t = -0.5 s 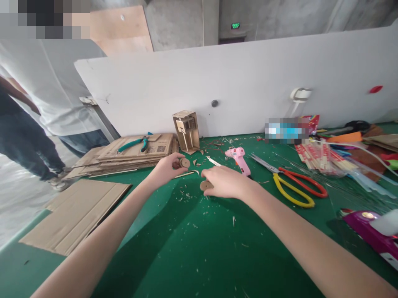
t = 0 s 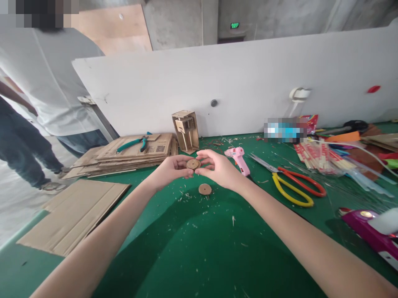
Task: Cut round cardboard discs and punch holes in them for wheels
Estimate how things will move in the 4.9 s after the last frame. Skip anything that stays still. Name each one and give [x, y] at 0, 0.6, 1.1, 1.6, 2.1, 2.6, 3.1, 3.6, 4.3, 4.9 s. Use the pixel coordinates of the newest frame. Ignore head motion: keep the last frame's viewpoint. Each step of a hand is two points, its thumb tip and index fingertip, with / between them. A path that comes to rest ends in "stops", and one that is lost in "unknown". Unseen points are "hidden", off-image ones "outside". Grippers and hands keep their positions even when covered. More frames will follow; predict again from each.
round cardboard disc: [193, 164] [204, 148] [204, 143] [204, 143] [201, 151] [198, 154] [196, 154] [194, 159] [186, 153] [193, 158]
round cardboard disc: [205, 190] [205, 190] [205, 190] [205, 190] [205, 190] [205, 190] [205, 190] [205, 190] [205, 189] [210, 141]
thin wooden stick: [172, 178] [168, 179] [194, 160] [195, 160] [194, 167] [192, 168] [190, 167] [189, 167] [183, 168] [189, 163]
left hand: [195, 173]/[197, 162] [183, 174]/[183, 176] [197, 158]/[193, 162] [198, 157]/[195, 162] [188, 148]/[200, 162] [189, 151]/[193, 153] [188, 153]/[189, 153] [187, 156]/[186, 156] [183, 157]/[182, 155] [193, 160]/[195, 156]
right hand: [196, 172]/[194, 154] [207, 149]/[210, 148] [210, 145]/[209, 143] [209, 147]/[208, 141] [203, 158]/[203, 148] [198, 163]/[196, 152] [199, 160]/[194, 149] [196, 166]/[192, 155] [204, 195]/[203, 184] [216, 139]/[210, 140]

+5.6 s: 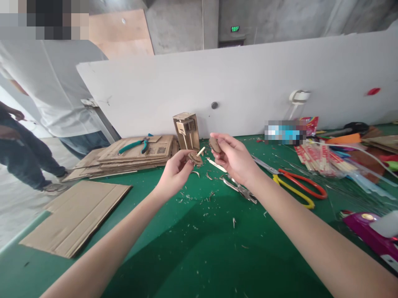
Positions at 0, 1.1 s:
round cardboard disc: [195, 159] [201, 165]
round cardboard disc: [215, 146] [214, 157]
left hand: [195, 161]/[198, 156] [201, 169]/[205, 162]
right hand: [216, 139]/[211, 137] [209, 141]/[214, 155]

